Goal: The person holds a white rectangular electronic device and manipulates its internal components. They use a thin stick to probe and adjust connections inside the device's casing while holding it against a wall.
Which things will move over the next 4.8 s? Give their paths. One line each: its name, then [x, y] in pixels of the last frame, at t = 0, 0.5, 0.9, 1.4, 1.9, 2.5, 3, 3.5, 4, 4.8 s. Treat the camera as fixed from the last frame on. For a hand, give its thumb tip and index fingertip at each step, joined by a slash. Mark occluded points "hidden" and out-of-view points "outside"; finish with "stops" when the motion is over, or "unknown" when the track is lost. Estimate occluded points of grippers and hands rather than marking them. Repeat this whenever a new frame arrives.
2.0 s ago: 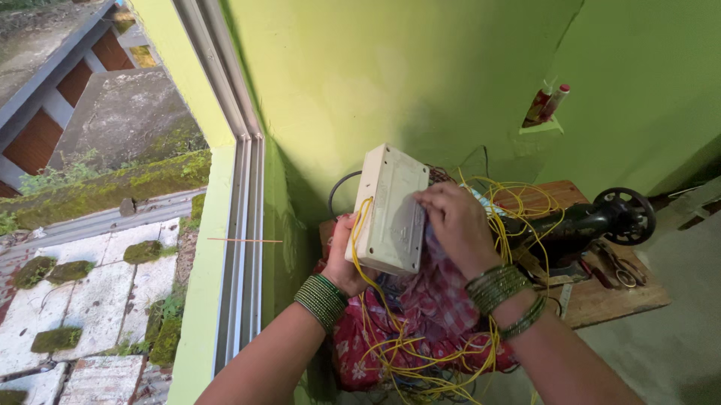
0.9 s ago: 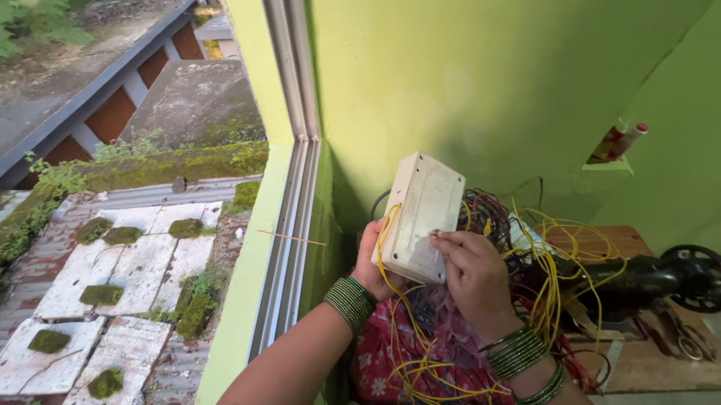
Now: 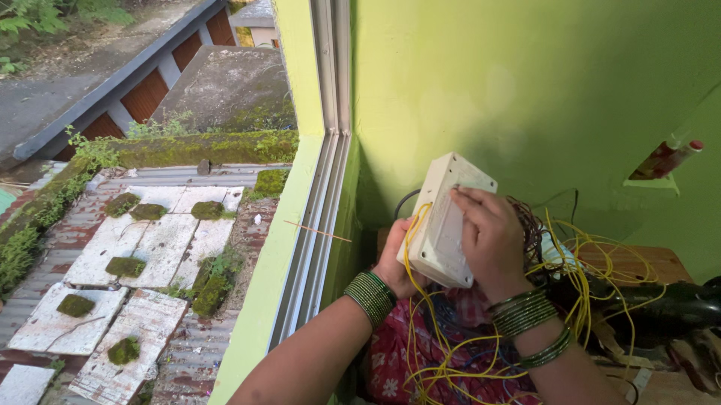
white extension box with yellow cord: [448, 220] [441, 214] [452, 221] [452, 222] [445, 216] [458, 230] [457, 226] [455, 230] [452, 225] [458, 236]
red checkered cloth: [467, 304] [460, 311] [478, 307] [478, 307] [469, 316] [502, 302] [489, 307] [490, 305] [484, 301] [493, 300]
left hand: [414, 216]/[452, 217] [407, 212]/[445, 213] [417, 216]/[459, 226] [418, 219]/[457, 223] [408, 212]/[447, 214] [428, 222]/[468, 229] [423, 220]/[463, 225] [426, 223]/[464, 230] [419, 220]/[456, 223] [433, 227]/[470, 235]
right hand: [471, 216]/[455, 191] [455, 251]/[438, 227] [482, 215]/[464, 192] [484, 211]/[464, 187] [455, 251]/[437, 231] [503, 194]/[485, 168] [475, 225]/[459, 200] [491, 196]/[475, 167] [505, 207]/[491, 185] [498, 195]/[478, 167]

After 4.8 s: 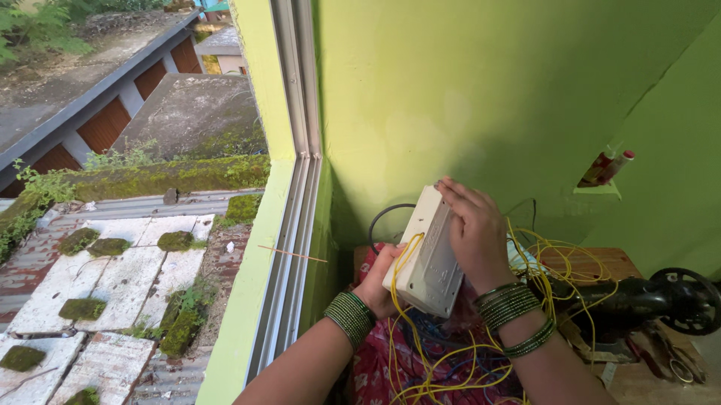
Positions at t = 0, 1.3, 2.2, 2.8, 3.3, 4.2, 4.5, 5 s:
white extension box with yellow cord: [428, 252] [418, 241] [424, 247] [422, 245] [425, 245] stops
red checkered cloth: [464, 313] [461, 269] [454, 321] [446, 330] [448, 331] [458, 326] [452, 332] [445, 334]
left hand: [404, 245]/[439, 250] [383, 238]/[418, 238] [390, 244]/[428, 245] [387, 242]/[425, 245] [392, 239]/[432, 246] stops
right hand: [461, 211]/[440, 186] [427, 280]/[407, 260] [465, 256]/[445, 239] [440, 280]/[422, 258] [445, 272]/[428, 242] [461, 254]/[444, 227] [453, 269]/[434, 242] [448, 280]/[428, 257]

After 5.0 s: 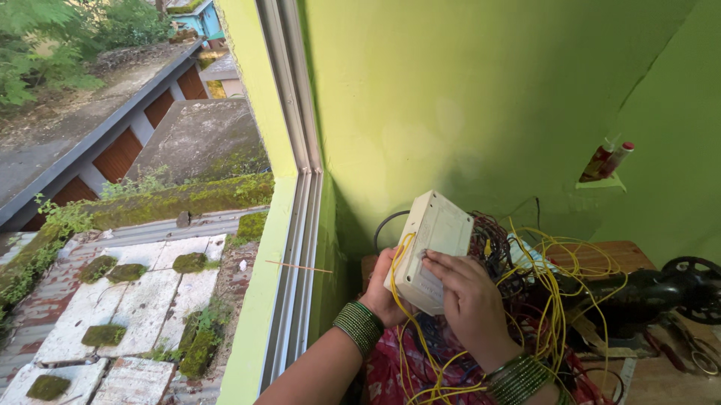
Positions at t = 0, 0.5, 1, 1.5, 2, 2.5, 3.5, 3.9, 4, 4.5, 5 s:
white extension box with yellow cord: [430, 252] [436, 257] [435, 259] [429, 253] [427, 251] [431, 255] [424, 251] [421, 249] stops
red checkered cloth: [448, 335] [462, 331] [463, 331] [450, 332] [444, 337] [458, 329] [445, 331] [465, 274] [465, 276] [447, 328] [459, 316]
left hand: [398, 247]/[437, 252] [406, 250]/[444, 257] [408, 250]/[444, 256] [401, 247]/[437, 253] [396, 246]/[433, 252] [403, 248]/[441, 255] [393, 242]/[432, 249] [389, 244]/[429, 244] stops
right hand: [448, 282]/[427, 260] [466, 254]/[446, 229] [466, 253]/[447, 227] [454, 276]/[430, 252] [442, 287]/[421, 264] [456, 254]/[437, 229] [440, 278]/[419, 257] [434, 297]/[411, 275] [434, 301]/[410, 278] [453, 311]/[432, 292] [481, 296]/[460, 280]

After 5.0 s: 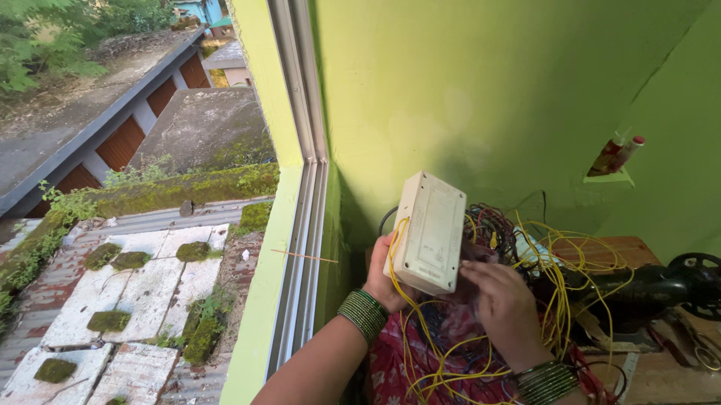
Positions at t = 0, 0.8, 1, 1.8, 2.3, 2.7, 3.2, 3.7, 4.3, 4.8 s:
white extension box with yellow cord: [427, 233] [432, 236] [439, 241] [439, 242] [435, 239] [441, 245] [437, 241] [443, 244] [448, 247] [480, 240]
red checkered cloth: [464, 304] [444, 317] [445, 323] [460, 322] [448, 318] [470, 311] [460, 315] [467, 309] [473, 317] [475, 317]
left hand: [394, 233]/[431, 229] [400, 234]/[437, 233] [407, 237]/[445, 239] [412, 241]/[444, 242] [407, 238]/[442, 243] [418, 244]/[450, 250] [409, 238]/[443, 240] [408, 239]/[444, 241] [409, 239]/[448, 243] [424, 237]/[453, 236]
right hand: [486, 284]/[466, 268] [454, 305]/[435, 280] [445, 303]/[424, 276] [458, 253]/[436, 226] [451, 274]/[427, 249] [468, 232]/[447, 211] [457, 253]/[433, 232] [477, 262]/[457, 247] [483, 234]/[469, 230] [510, 227]/[505, 217]

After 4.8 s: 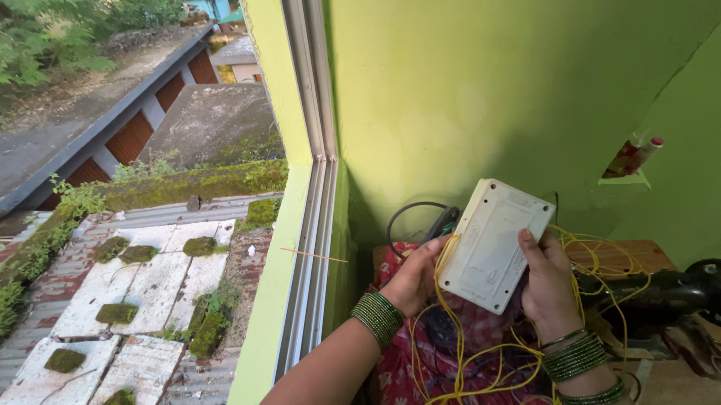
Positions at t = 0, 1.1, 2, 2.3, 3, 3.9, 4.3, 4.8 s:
white extension box with yellow cord: [493, 245] [495, 249] [487, 254] [487, 254] [469, 246] stops
red checkered cloth: [487, 324] [502, 329] [497, 330] [496, 330] [471, 321] [481, 316] stops
left hand: [436, 241]/[465, 240] [450, 259]/[458, 242] [451, 252]/[456, 243] [461, 259]/[462, 246] [451, 251]/[443, 245] [455, 255]/[441, 240] [459, 260]/[435, 237] [459, 260]/[435, 239]
right hand: [525, 232]/[520, 221] [521, 243]/[521, 226] [507, 252]/[514, 231] [513, 242]/[510, 230] [471, 260]/[460, 243] [467, 258]/[463, 255] stops

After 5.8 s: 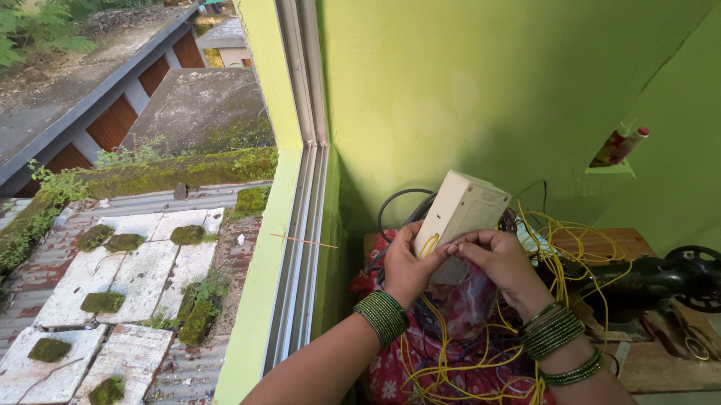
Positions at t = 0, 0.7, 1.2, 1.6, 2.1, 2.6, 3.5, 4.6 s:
red checkered cloth: [470, 299] [469, 301] [485, 279] [472, 301] [458, 307] [476, 299] [475, 305] [471, 306]
left hand: [452, 247]/[428, 225] [449, 244]/[429, 228] [437, 235]/[433, 231] [434, 235]/[432, 230] [428, 233]/[427, 227] [435, 234]/[432, 229] [437, 239]/[437, 226] [429, 234]/[434, 219]
right hand: [460, 247]/[454, 245] [461, 246]/[452, 246] [493, 209]/[495, 200] [464, 232]/[457, 212] [459, 259]/[440, 231] [466, 216]/[453, 190] [464, 226]/[442, 194] [457, 241]/[433, 218]

